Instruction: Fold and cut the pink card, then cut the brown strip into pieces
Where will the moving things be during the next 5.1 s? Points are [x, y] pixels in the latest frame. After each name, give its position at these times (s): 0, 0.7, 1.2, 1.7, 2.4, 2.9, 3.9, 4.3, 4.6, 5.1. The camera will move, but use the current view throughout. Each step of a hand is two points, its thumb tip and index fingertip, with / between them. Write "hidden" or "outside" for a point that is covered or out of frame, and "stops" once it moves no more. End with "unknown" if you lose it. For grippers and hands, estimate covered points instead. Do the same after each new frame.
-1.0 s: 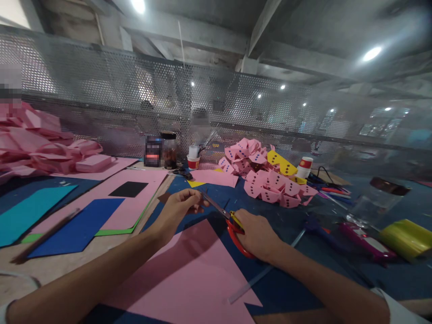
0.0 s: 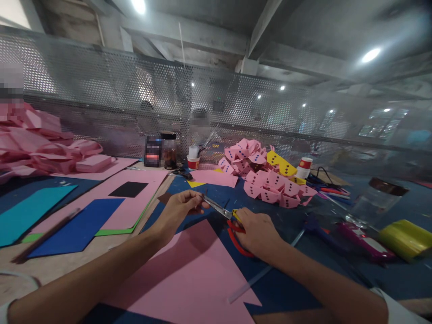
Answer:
red and yellow scissors: [229, 215] [229, 215] [230, 216] [230, 212] [232, 210] [231, 211] [233, 207] [245, 198] [246, 197] [248, 193]
brown paper strip: [164, 198] [164, 198] [164, 198] [164, 198] [169, 201] [172, 203] [175, 185] [219, 202] [221, 207] [227, 199]
left hand: [205, 196]/[203, 199] [206, 196]/[203, 201] [206, 196]/[203, 201] [205, 194]/[203, 197] [171, 198]/[177, 190] [180, 210]/[185, 198] [171, 179]/[169, 174] [202, 191]/[201, 183] [206, 196]/[204, 188] [216, 210]/[216, 204]
right hand: [236, 223]/[238, 221] [236, 224]/[238, 221] [236, 224]/[238, 222] [236, 221]/[240, 223] [237, 219]/[241, 219] [237, 219]/[240, 219] [236, 214]/[241, 217] [238, 205]/[238, 209] [240, 204]/[240, 212] [240, 202]/[240, 208]

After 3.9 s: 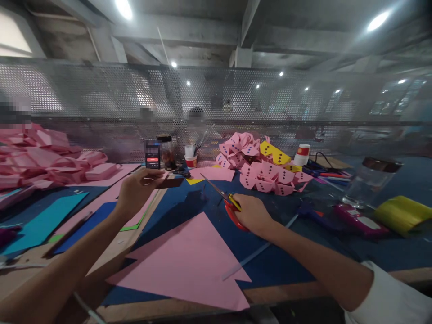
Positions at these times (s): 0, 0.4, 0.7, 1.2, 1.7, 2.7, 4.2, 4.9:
red and yellow scissors: [226, 199] [236, 190] [235, 189] [237, 184] [225, 202] [221, 207] stops
brown paper strip: [168, 184] [207, 195] [209, 199] [214, 191] [203, 198] [177, 182] stops
left hand: [165, 178]/[164, 174] [193, 186]/[192, 179] [197, 190]/[196, 184] [207, 203]/[208, 198] [212, 210]/[215, 212] [190, 190]/[193, 189] stops
right hand: [229, 205]/[235, 208] [228, 196]/[230, 201] [229, 195]/[231, 203] [229, 193]/[231, 199] [218, 212]/[225, 216] [225, 215]/[230, 214] [224, 218]/[229, 217] [224, 219]/[230, 219]

